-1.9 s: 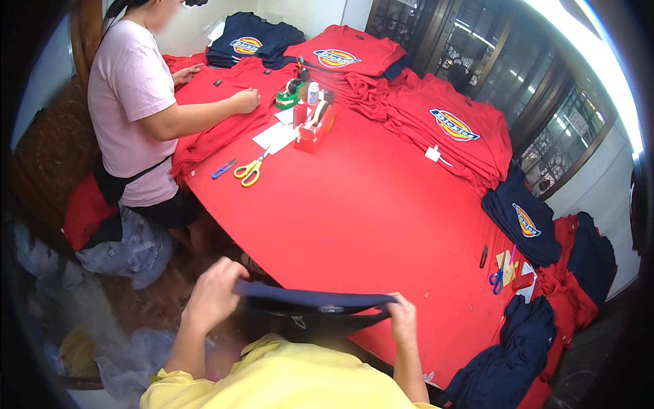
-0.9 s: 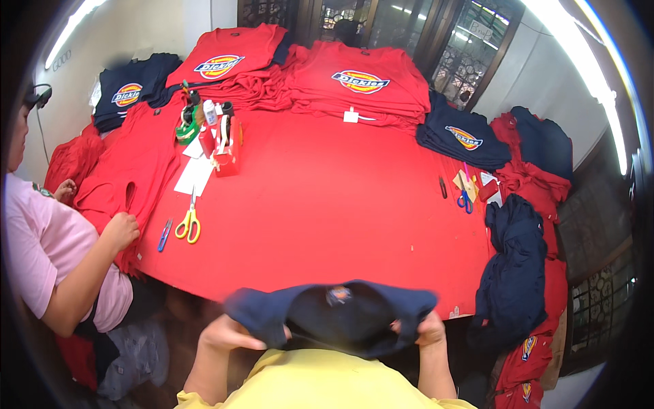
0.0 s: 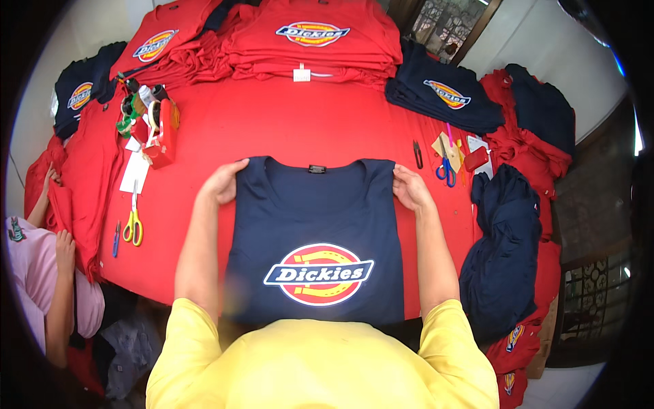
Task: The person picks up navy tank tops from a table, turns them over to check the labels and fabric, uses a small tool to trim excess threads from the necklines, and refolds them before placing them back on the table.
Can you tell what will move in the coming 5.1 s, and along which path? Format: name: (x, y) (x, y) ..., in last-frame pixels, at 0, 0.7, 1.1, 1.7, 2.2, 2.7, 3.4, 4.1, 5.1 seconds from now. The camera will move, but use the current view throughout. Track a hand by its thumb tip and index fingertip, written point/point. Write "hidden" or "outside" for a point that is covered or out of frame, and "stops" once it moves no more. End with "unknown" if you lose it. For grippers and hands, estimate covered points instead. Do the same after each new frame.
left hand: (242, 162)/(249, 167) (260, 153)/(247, 153) (262, 150)/(252, 147) (239, 167)/(226, 175) (247, 154)/(263, 158) (275, 190)/(283, 190) (343, 294)/(336, 255) (296, 251)/(310, 246) (268, 236)/(291, 231)
right hand: (395, 167)/(388, 163) (360, 145)/(368, 147) (363, 147)/(371, 149) (391, 168)/(397, 176) (396, 150)/(365, 153) (349, 199)/(353, 211) (312, 289)/(310, 256) (337, 209)/(327, 209) (319, 226)/(312, 220)

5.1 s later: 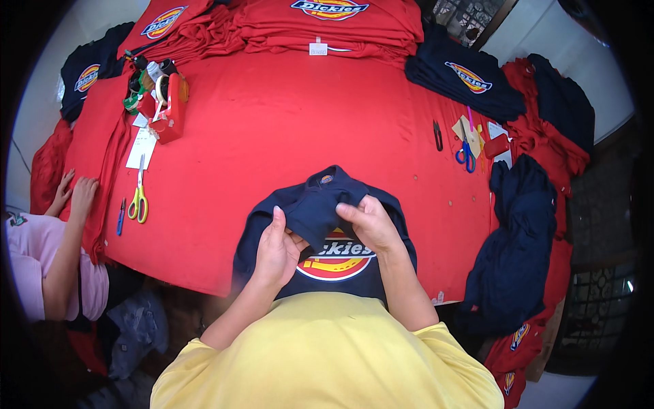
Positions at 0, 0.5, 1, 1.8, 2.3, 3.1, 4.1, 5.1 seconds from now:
navy Dickies tank top: (329, 256) (331, 246) (326, 250) (323, 242) (323, 249) (328, 262) (329, 251) (328, 250)
left hand: (283, 210)/(308, 205) (249, 147)/(275, 137) (255, 118)/(268, 124) (337, 269)/(338, 215) (340, 291)/(345, 223) (222, 214)/(218, 235) (260, 124)/(246, 120) (269, 117)/(257, 114)
right hand: (339, 202)/(331, 195) (432, 125)/(396, 121) (411, 126)/(392, 132) (355, 263)/(335, 220) (354, 273)/(327, 229) (433, 214)/(432, 217) (415, 131)/(421, 127) (384, 127)/(395, 125)

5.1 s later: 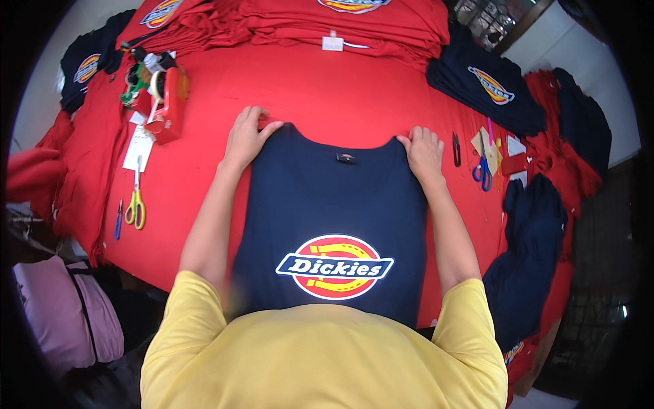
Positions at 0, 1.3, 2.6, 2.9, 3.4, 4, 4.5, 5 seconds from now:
navy Dickies tank top: (333, 266) (329, 264) (341, 265) (343, 256) (341, 259) (344, 256) (332, 225) (330, 225)
left hand: (277, 120)/(263, 116) (257, 134)/(248, 145) (263, 285)/(275, 270) (252, 278)/(257, 268) (252, 282)/(243, 280) (313, 286)/(312, 260) (312, 201)/(308, 172) (331, 224)/(329, 221)
right hand: (402, 137)/(413, 135) (291, 137)/(292, 147) (372, 224)/(371, 218) (306, 287)/(309, 283) (422, 238)/(428, 232) (412, 260)/(427, 259) (371, 206)/(355, 194) (376, 222)/(370, 220)

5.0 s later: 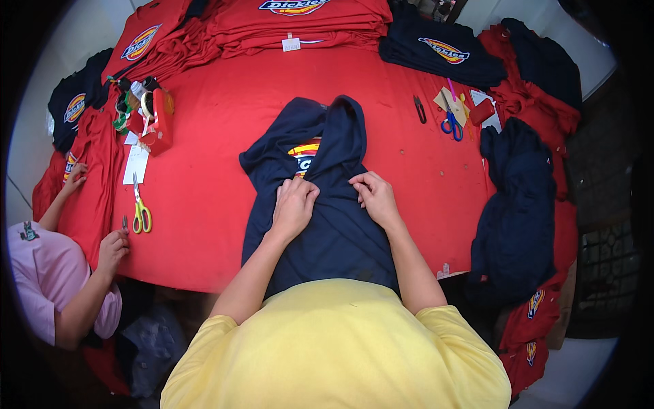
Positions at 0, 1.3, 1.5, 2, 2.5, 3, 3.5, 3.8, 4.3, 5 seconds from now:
navy Dickies tank top: (317, 199) (331, 199) (320, 192) (309, 136) (306, 138) (307, 147) (309, 157) (307, 151) (304, 128) (300, 150)
left hand: (316, 193)/(313, 191) (205, 174)/(205, 168) (176, 139)/(175, 130) (240, 228)/(230, 202) (221, 217)/(218, 208) (201, 241)/(198, 226) (197, 260)/(202, 243) (219, 218)/(212, 220) (177, 80)/(182, 72) (244, 247)/(260, 241)
right hand: (357, 185)/(351, 184) (465, 175)/(462, 174) (464, 129)/(458, 129) (418, 200)/(413, 188) (402, 199)/(413, 185) (430, 210)/(430, 205) (431, 224)/(430, 223) (410, 189)/(415, 195) (409, 70)/(410, 60) (391, 231)/(373, 221)

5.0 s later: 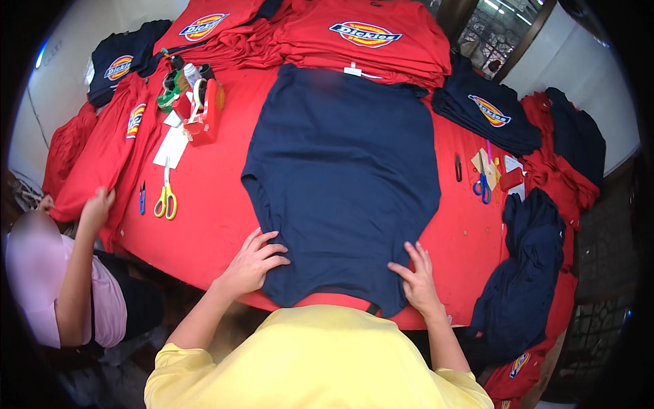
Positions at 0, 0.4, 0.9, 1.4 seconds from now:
navy Dickies tank top: (342, 184) (340, 196) (334, 181) (345, 206)
left hand: (267, 263)/(285, 261) (280, 215)/(284, 214) (238, 223)/(240, 226) (154, 115)/(145, 117)
right hand: (407, 276)/(393, 265) (432, 231)/(422, 228) (430, 245)/(436, 245) (525, 209)/(525, 208)

